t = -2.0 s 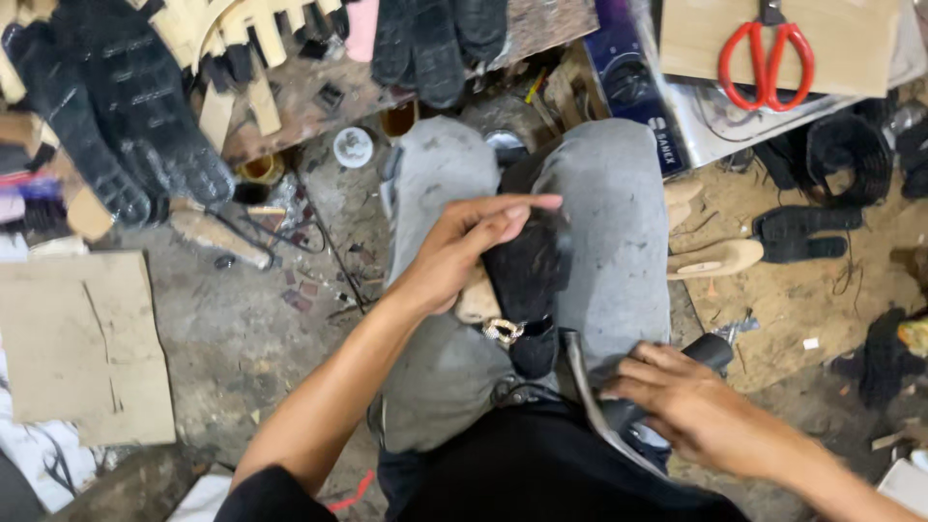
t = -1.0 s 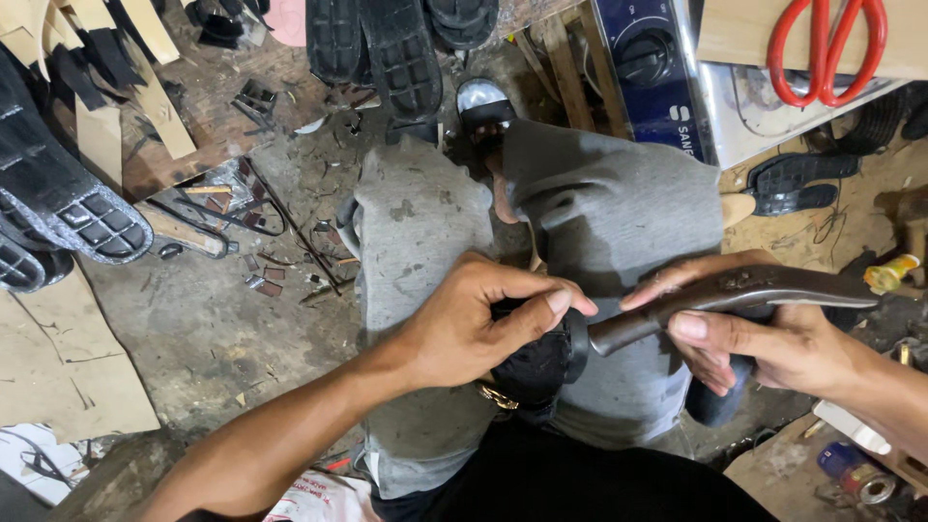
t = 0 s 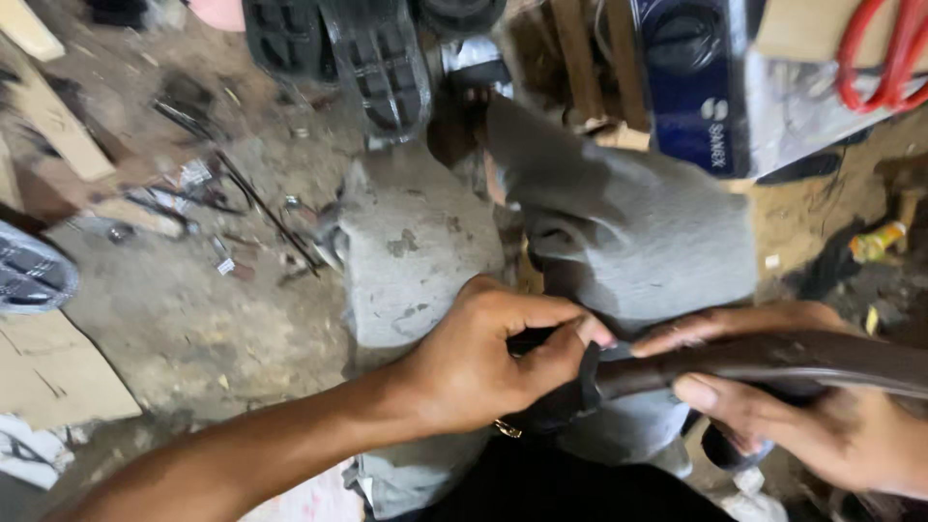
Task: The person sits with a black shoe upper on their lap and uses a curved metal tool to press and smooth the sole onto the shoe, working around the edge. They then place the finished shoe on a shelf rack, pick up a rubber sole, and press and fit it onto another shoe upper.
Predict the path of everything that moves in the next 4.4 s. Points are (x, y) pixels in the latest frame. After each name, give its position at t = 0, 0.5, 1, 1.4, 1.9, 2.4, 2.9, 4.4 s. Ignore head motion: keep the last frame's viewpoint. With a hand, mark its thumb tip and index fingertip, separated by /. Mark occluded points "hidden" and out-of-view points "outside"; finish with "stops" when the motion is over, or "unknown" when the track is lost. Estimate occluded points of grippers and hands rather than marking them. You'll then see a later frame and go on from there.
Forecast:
black lace shoe with gold buckle on a wooden last: (551, 391) (538, 404) (532, 376) (541, 481) outside outside (521, 381) (519, 278)
curved metal cobbler's hammer with black handle: (768, 371) (759, 350) (742, 320) (762, 423) (781, 513) (772, 517) (705, 470) (687, 405)
left hand: (589, 334)/(609, 332) (571, 339)/(602, 338) (558, 309)/(589, 302) (539, 417)/(629, 392) outside outside (503, 399)/(535, 372) (512, 312)/(517, 287)
right hand: (680, 386)/(649, 343) (694, 365)/(645, 328) (668, 338)/(633, 305) (719, 424)/(651, 370) (789, 513)/(716, 457) (780, 518)/(709, 466) (662, 478)/(629, 435) (626, 406)/(611, 378)

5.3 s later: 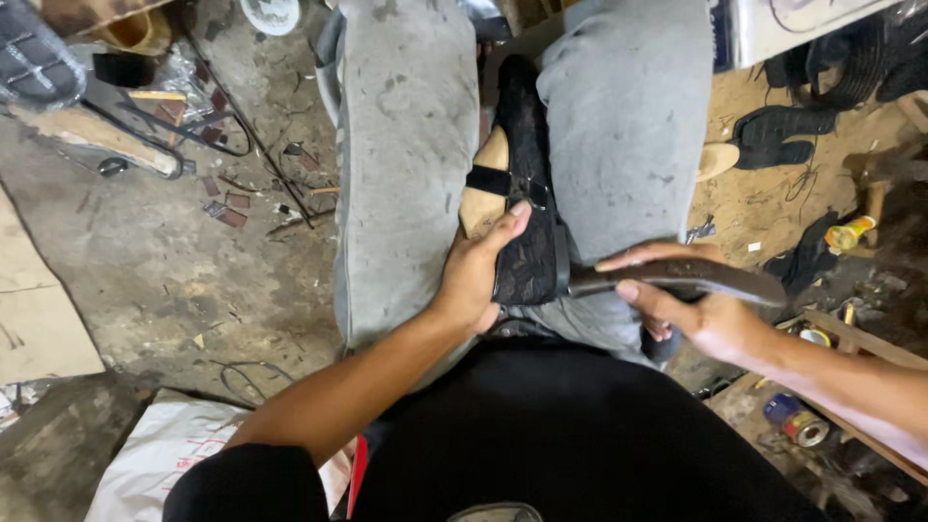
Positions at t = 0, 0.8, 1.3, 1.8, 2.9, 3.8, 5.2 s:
black lace shoe with gold buckle on a wooden last: (519, 186) (521, 226) (520, 227) (531, 236) (514, 242) (586, 307) (509, 206)
curved metal cobbler's hammer with black handle: (679, 280) (688, 363) (671, 338) (685, 287) (640, 342) (624, 396) (742, 146)
left hand: (512, 217)/(523, 201) (524, 292)/(512, 256) (522, 293)/(511, 260) (534, 305)/(524, 279) (499, 285)/(512, 252) (567, 325)/(575, 262) (551, 89)/(568, 107)
right hand: (622, 291)/(605, 273) (641, 367)/(615, 340) (624, 336)/(609, 318) (610, 299)/(601, 282) (615, 340)/(602, 290) (564, 345)/(581, 249) (693, 160)/(642, 122)

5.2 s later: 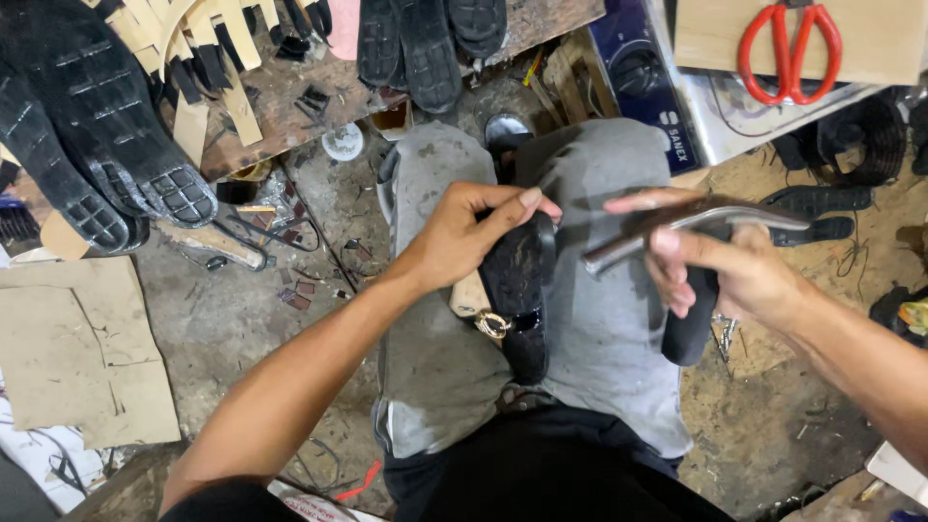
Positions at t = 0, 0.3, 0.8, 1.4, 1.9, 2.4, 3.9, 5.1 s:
black lace shoe with gold buckle on a wooden last: (510, 290) (507, 288) (502, 285) (504, 272) (509, 284) (506, 298) (516, 281) (491, 267)
curved metal cobbler's hammer with black handle: (699, 235) (671, 223) (674, 232) (695, 248) (699, 247) (670, 239) (661, 281) (596, 435)
left hand: (534, 201)/(554, 211) (529, 214)/(547, 226) (529, 224)/(545, 235) (531, 221)/(545, 228) (535, 229)/(551, 234) (540, 219)/(555, 229) (544, 176)/(555, 189) (311, 166)/(368, 147)
right hand: (658, 248)/(616, 220) (632, 232)/(601, 228) (625, 254)/(598, 247) (629, 277)/(615, 265) (645, 274)/(625, 265) (626, 241)/(597, 238) (608, 263)/(595, 257) (637, 357)/(656, 281)

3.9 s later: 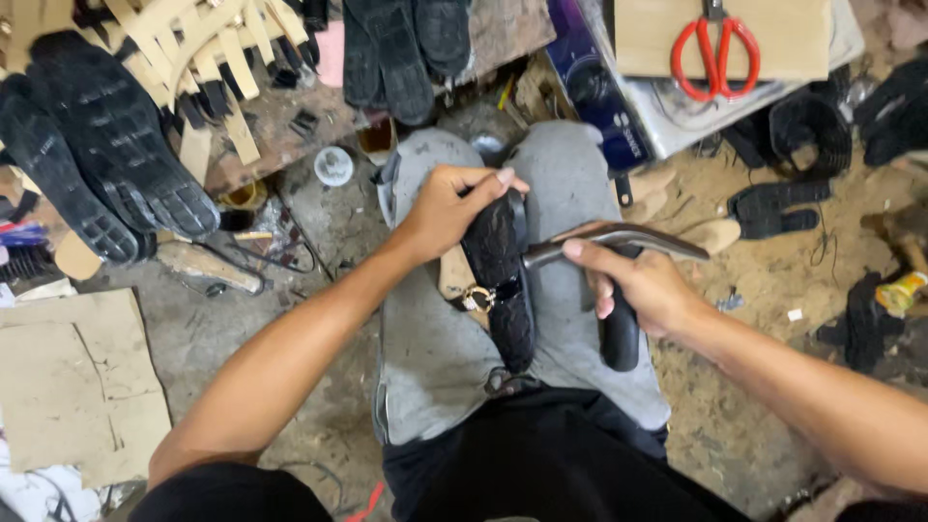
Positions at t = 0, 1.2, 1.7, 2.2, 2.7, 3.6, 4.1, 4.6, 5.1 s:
black lace shoe with gold buckle on a wooden last: (493, 273) (466, 253) (486, 247) (486, 253) (487, 258) (448, 261) (472, 257) (491, 169) (486, 167)
curved metal cobbler's hammer with black handle: (618, 257) (573, 403) (573, 403) (573, 403) (573, 403) (573, 403) (573, 403) (580, 399) (682, 265)
left hand: (510, 175)/(522, 188) (302, 169)/(351, 153) (318, 198)/(353, 170) (326, 212)/(358, 179) (343, 219)/(374, 188) (454, 293)/(408, 219) (458, 311)/(453, 193) (503, 220)/(508, 113) (503, 206)/(522, 112)
right hand: (574, 249)/(564, 247) (607, 332)/(616, 260) (598, 278)/(594, 218) (585, 284)/(592, 225) (571, 295)/(589, 235) (481, 290)/(468, 224) (533, 265)/(514, 227) (603, 387)/(590, 332) (621, 308)/(633, 313)

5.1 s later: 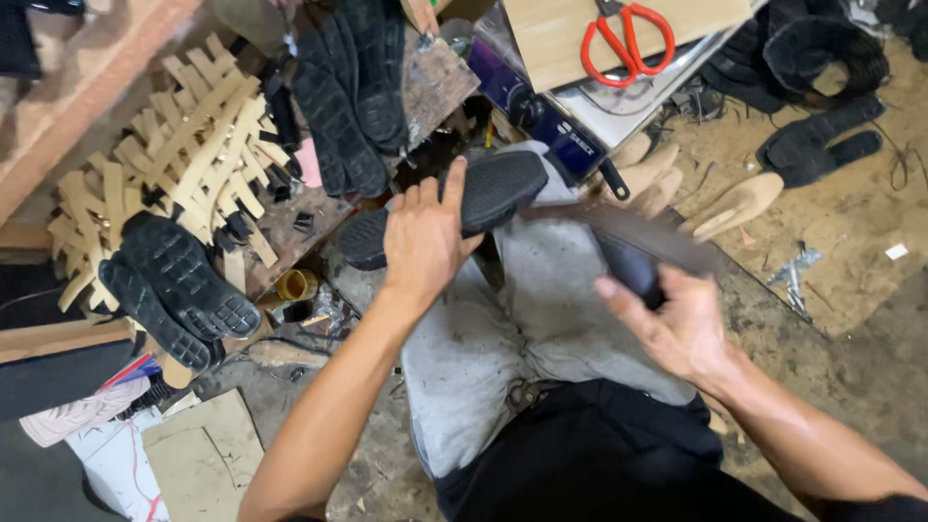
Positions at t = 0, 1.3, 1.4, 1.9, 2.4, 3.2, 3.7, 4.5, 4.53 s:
black lace shoe with gold buckle on a wooden last: (447, 210) (438, 211) (445, 214) (448, 221) (451, 223) (449, 217) (449, 215) (433, 221) (432, 222)
curved metal cobbler's hammer with black handle: (626, 244) (626, 160) (646, 145) (765, 137) (608, 214) (591, 183) (604, 192) (493, 184) (486, 182)
left hand: (477, 238)/(458, 156) (470, 240)/(450, 157) (471, 237)/(453, 158) (454, 227)/(457, 169) (452, 225)/(457, 170) (482, 238)/(454, 169) (387, 247)/(351, 221) (392, 249)/(351, 238) (391, 250)/(350, 238)
right hand: (607, 299)/(628, 300) (592, 220)/(598, 219) (611, 220)/(618, 226) (642, 196)/(639, 208) (604, 240)/(605, 246) (568, 233)/(581, 215) (560, 201)/(569, 178) (523, 207)/(505, 190) (516, 209)/(500, 191)

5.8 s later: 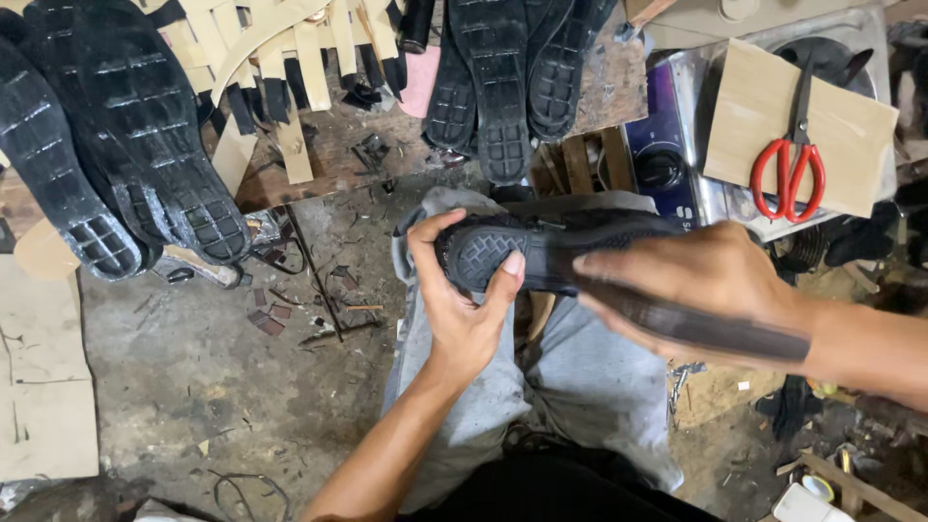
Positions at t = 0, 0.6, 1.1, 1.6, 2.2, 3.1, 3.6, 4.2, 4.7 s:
black lace shoe with gold buckle on a wooden last: (558, 251) (538, 237) (553, 243) (550, 243) (551, 243) (545, 235) (542, 267) (575, 299) (603, 303)
curved metal cobbler's hammer with black handle: (684, 316) (650, 300) (803, 496) (709, 333) (814, 409) (882, 428) (646, 505) stops
left hand: (516, 263)/(459, 216) (505, 237)/(456, 195) (485, 237)/(444, 193) (477, 241)/(442, 198) (475, 242)/(440, 198) (474, 232)/(437, 186) (410, 244)/(444, 218) (416, 246)/(488, 237) (530, 365)/(595, 270)
right hand: (602, 301)/(591, 261) (558, 279)/(580, 248) (633, 373)/(618, 330) (640, 329)/(643, 291) (722, 377)/(689, 362) (749, 353)/(728, 341) (647, 451)/(642, 432) (619, 351)/(661, 294) (620, 322)/(644, 269)

